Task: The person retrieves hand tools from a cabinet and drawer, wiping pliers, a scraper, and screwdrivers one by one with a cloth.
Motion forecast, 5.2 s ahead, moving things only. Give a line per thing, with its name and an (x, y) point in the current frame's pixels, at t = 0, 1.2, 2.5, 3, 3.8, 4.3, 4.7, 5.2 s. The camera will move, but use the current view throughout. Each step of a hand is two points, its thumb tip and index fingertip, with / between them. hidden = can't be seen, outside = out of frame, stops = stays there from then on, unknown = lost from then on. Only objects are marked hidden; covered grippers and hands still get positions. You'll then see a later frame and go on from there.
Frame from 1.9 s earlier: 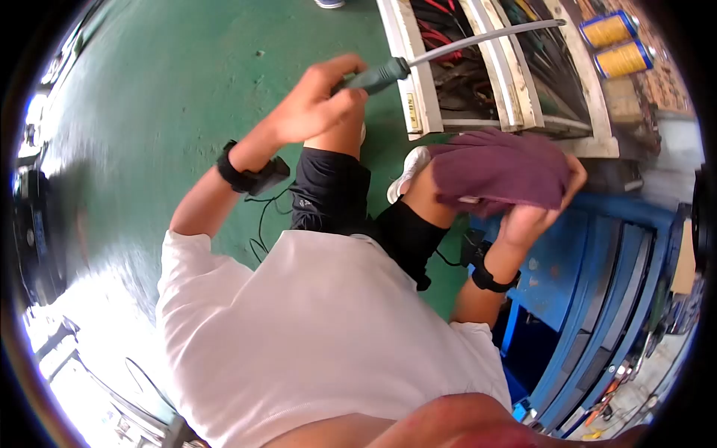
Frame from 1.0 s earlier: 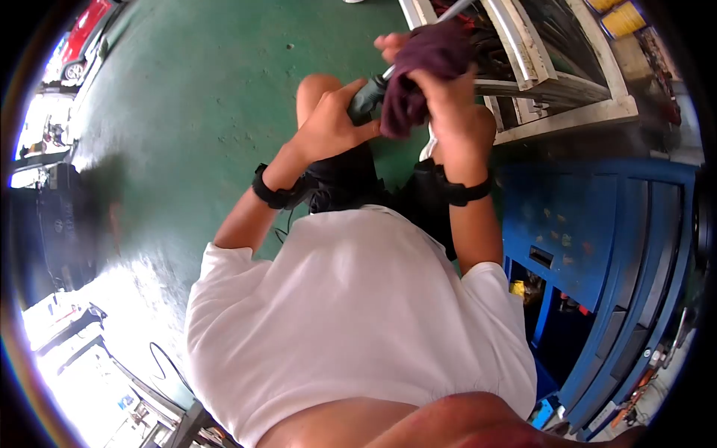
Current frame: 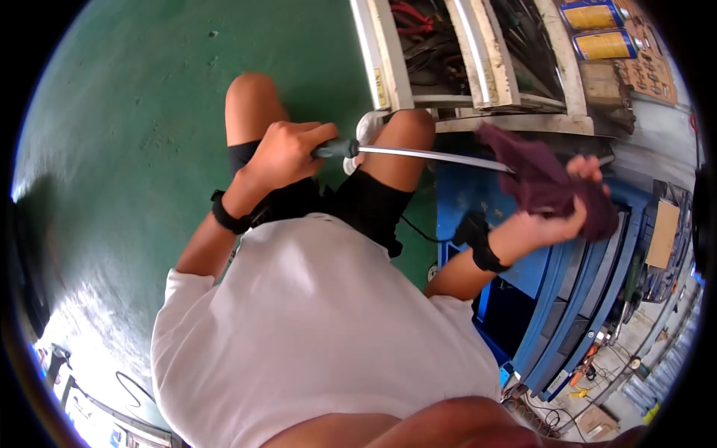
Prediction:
maroon cloth: (547, 181) (521, 72) (426, 125) (475, 133) (568, 188) (597, 213) (609, 158) (506, 118)
long screwdriver with slim dark green handle: (392, 151) (536, 45) (533, 65) stops
large screwdriver with thick green handle: hidden hidden (494, 70) (445, 60) (520, 148) (503, 138) (515, 66) (486, 70)
left hand: (318, 152)/(330, 138) (513, 28)/(512, 15) (480, 72)/(478, 86) (415, 103)/(428, 57) (460, 119)/(480, 102) (420, 95)/(451, 80) (453, 24)/(466, 21) (438, 19)/(464, 22)
right hand: (574, 194)/(600, 181) (515, 82)/(518, 60) (433, 101)/(442, 100) (459, 124)/(484, 112) (600, 208)/(602, 187) (611, 242)/(653, 227) (611, 175)/(637, 187) (500, 114)/(525, 105)

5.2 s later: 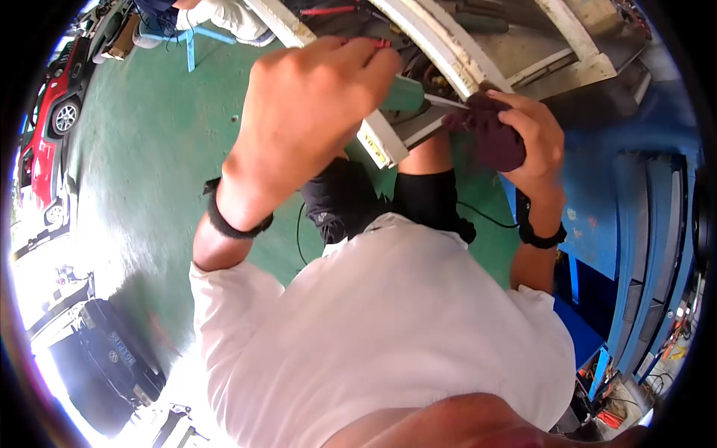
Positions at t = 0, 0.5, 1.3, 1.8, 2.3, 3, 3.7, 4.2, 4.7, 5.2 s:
maroon cloth: (491, 134) (483, 175) (523, 176) (494, 161) (480, 148) (411, 169) (443, 198) (512, 181) (501, 200) (495, 137)
large screwdriver with thick green handle: (435, 101) (452, 158) (568, 147) (507, 104) (355, 115) (297, 169) (342, 194) (379, 138) (545, 116) (494, 79)
left hand: (350, 86)/(372, 73) (422, 103)/(438, 94) (311, 15)/(425, 3) (487, 133)/(496, 119) (349, 128)/(345, 125) (290, 176)/(285, 161) (330, 207)/(324, 198) (359, 146)/(354, 125) (526, 123)/(522, 82) (493, 70)/(532, 55)
right hand: (487, 127)/(503, 111) (463, 183)/(481, 144) (523, 167)/(550, 150) (458, 160)/(494, 126) (525, 134)/(513, 97) (393, 166)/(391, 100) (428, 192)/(448, 135) (500, 156)/(525, 112) (571, 166)/(489, 166) (464, 104)/(485, 65)

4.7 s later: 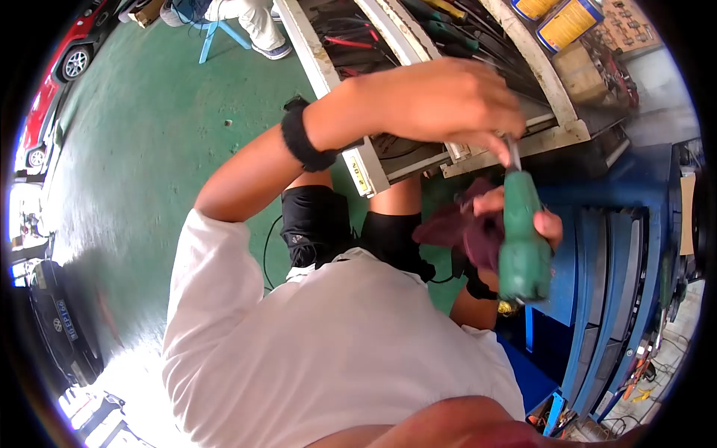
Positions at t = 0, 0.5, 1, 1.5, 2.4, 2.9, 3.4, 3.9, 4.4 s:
maroon cloth: (468, 230) (470, 176) (513, 122) (516, 108) (517, 133) (517, 139) (513, 138) (492, 172) (380, 227)
large screwdriver with thick green handle: (514, 162) (478, 130) (490, 89) (496, 105) (503, 113) (503, 113) (503, 113) hidden hidden
screwdriver with teal and black handle: hidden hidden (472, 42) (472, 42) (489, 48) (485, 50) (490, 31) (359, 100) (336, 257)
left hand: (498, 165)/(500, 134) (478, 124)/(515, 115) (489, 115)/(496, 86) (495, 120)/(501, 87) (470, 52)/(472, 31) (438, 41)/(459, 25) (442, 12)/outside (310, 108)/(316, 84) (339, 258)/(349, 218)
right hand: (531, 203)/(461, 202) (450, 147)/(473, 117) (509, 123)/(513, 87) (508, 119)/(508, 99) (505, 134)/(514, 124) (505, 138)/(515, 123) (504, 136)/(514, 123) (503, 147)/(532, 142) (379, 196)/(368, 179)

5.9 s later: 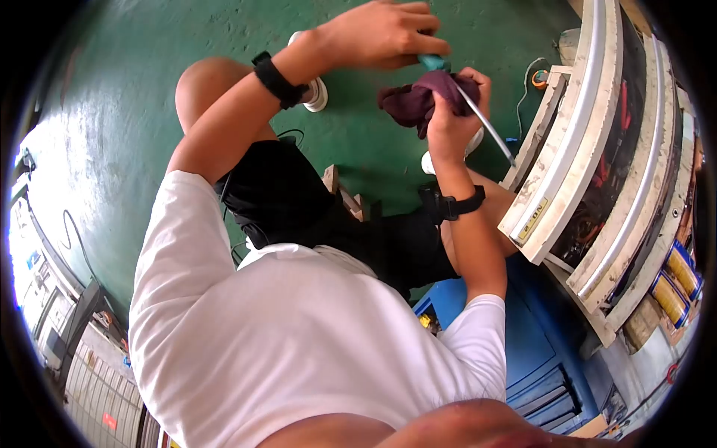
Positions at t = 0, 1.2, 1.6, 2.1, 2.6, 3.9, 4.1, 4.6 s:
maroon cloth: (426, 99) (440, 110) (466, 109) (446, 97) (441, 93) (445, 77) (449, 71) (450, 79)
screwdriver with teal and black handle: (446, 74) (423, 61) outside (442, 69) (445, 57) (431, 43) (430, 38) (435, 44)
left hand: (411, 60)/(436, 52) (389, 62)/(405, 51) (351, 8)/outside (421, 78)/(425, 56) (423, 63)/(426, 35) (424, 75)/(411, 65) (416, 61)/(400, 55) (412, 59)/(408, 39)
right hand: (429, 85)/(458, 74) (477, 85)/(474, 81) (512, 96)/(498, 87) (481, 78)/(464, 62) (484, 74)/(476, 61) (430, 78)/(427, 55) (424, 70)/(436, 53) (439, 67)/(439, 59)

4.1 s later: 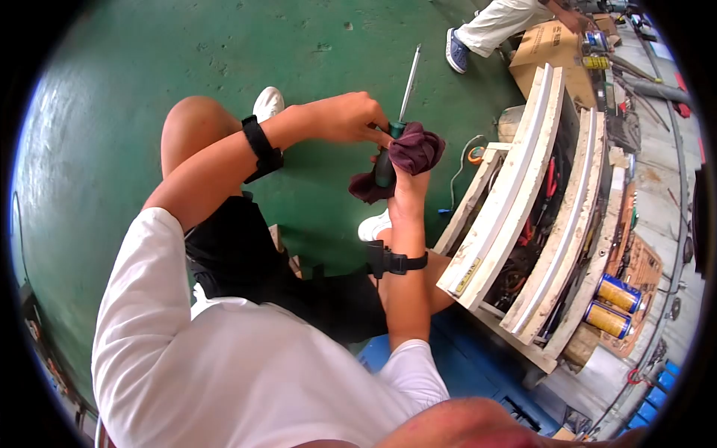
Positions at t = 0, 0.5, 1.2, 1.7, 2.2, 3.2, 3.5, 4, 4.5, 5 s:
maroon cloth: (409, 155) (406, 161) (404, 180) (395, 163) (399, 161) (404, 167) (413, 168) (410, 167) (404, 163) (398, 137)
screwdriver with teal and black handle: (399, 125) (400, 129) (387, 134) (408, 130) (409, 138) (398, 122) (386, 117) (376, 100) (377, 117) (370, 85)
left hand: (385, 144)/(371, 136) (381, 141)/(381, 123) (384, 146)/(358, 127) (402, 142)/(391, 133) (400, 157)/(399, 138) (390, 122)/(372, 108) (383, 118)/(372, 99) (386, 112)/(379, 93) (380, 136)/(378, 114) (387, 92)/(368, 82)
right hand: (390, 153)/(399, 138) (400, 150)/(400, 142) (435, 157)/(422, 146) (442, 154)/(423, 128) (426, 148)/(428, 131) (428, 148)/(428, 136) (439, 152)/(436, 138) (427, 151)/(429, 138) (406, 150)/(426, 133) (426, 112)/(426, 102)

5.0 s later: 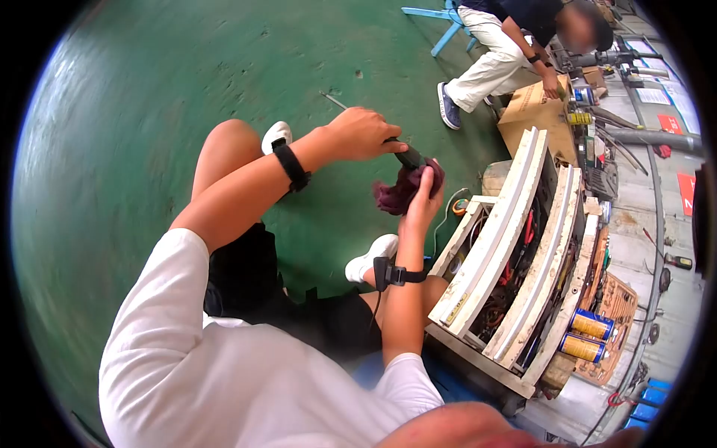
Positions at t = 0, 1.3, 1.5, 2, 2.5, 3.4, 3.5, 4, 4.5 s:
maroon cloth: (406, 188) (430, 189) (405, 187) (438, 174) (418, 171) (446, 177) (428, 167) (424, 177) (425, 186)
screwdriver with teal and black handle: (389, 141) (391, 166) (394, 147) (391, 143) (380, 152) (380, 151) (383, 154) (379, 161) (408, 170)
left hand: (404, 150)/(387, 138) (405, 154)/(370, 173) (408, 138)/(376, 153) (409, 157)/(399, 140) (381, 160)/(379, 149) (387, 164)/(383, 150) (386, 166)/(382, 151) (398, 175)/(378, 165) (410, 168)/(391, 180)
right hand: (432, 169)/(431, 161) (422, 177)/(448, 169) (426, 167)/(436, 163) (452, 178)/(470, 171) (413, 178)/(442, 164) (436, 182)/(465, 167) (418, 178)/(440, 155) (428, 166)/(446, 159) (458, 181)/(442, 162)

